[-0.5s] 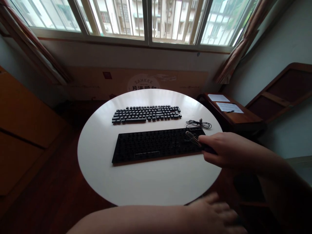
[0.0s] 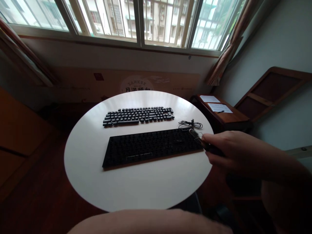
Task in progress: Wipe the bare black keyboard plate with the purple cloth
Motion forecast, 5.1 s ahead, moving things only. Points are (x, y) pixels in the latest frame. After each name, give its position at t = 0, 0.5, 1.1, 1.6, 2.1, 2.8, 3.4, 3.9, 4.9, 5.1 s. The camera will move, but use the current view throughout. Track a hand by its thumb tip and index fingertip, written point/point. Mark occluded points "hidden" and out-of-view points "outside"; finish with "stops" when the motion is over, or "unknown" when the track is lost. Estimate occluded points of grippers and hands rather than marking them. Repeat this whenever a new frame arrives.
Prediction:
cleaning brush and keycap puller bundle with black strap: (210, 148) (180, 159) (150, 171) stops
purple cloth: hidden hidden hidden (190, 126) (190, 126) (190, 127) (182, 130) (188, 145) (188, 133) (199, 137)
left hand: (228, 233)/(239, 224) (174, 149)/(172, 152) (141, 127)/(140, 130) (147, 135)/(148, 131) (148, 136)/(148, 134) stops
right hand: (210, 153)/(212, 151) (167, 177)/(166, 175) (156, 174)/(154, 165) (191, 129)/(188, 125) (175, 132)/(173, 134) (190, 128)/(189, 129) (183, 134)/(184, 137) (193, 146)/(194, 151) (189, 133)/(186, 134) (193, 132)/(192, 134)

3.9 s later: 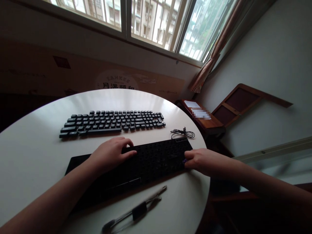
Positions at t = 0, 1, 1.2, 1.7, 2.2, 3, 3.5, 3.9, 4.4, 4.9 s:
purple cloth: (185, 162) (183, 146) (195, 150) (184, 147) (204, 154) (200, 158) (194, 150) (209, 161) (198, 142) (185, 141)
right hand: (191, 164)/(193, 170) (184, 146)/(181, 147) (188, 144)/(186, 147) (188, 150)/(183, 148) (202, 147)/(199, 148) (205, 157)/(192, 142) (200, 151)/(198, 148) (217, 157)/(223, 152) (196, 148)/(203, 152) (188, 146)/(185, 144)

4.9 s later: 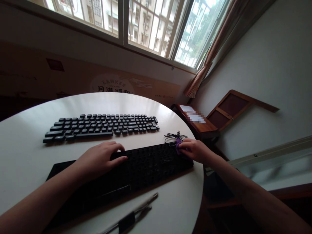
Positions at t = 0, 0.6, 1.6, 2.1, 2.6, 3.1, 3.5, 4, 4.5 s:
purple cloth: (179, 146) (179, 147) (187, 158) (220, 167) (217, 188) (198, 176) (197, 176) (197, 176) (196, 173)
right hand: (182, 150)/(178, 149) (184, 151)/(187, 155) (195, 169)/(193, 168) (253, 154)/(250, 165) (200, 168)/(194, 167) (184, 167)/(179, 160) (183, 163)/(181, 158) (183, 165)/(181, 159) (179, 157)/(181, 154)

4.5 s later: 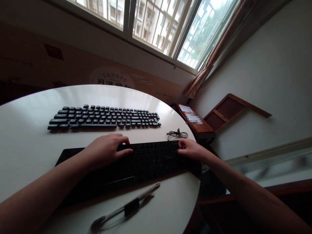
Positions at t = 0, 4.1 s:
purple cloth: (195, 167) (213, 170)
right hand: (179, 152)/(181, 149) (212, 159)/(218, 165)

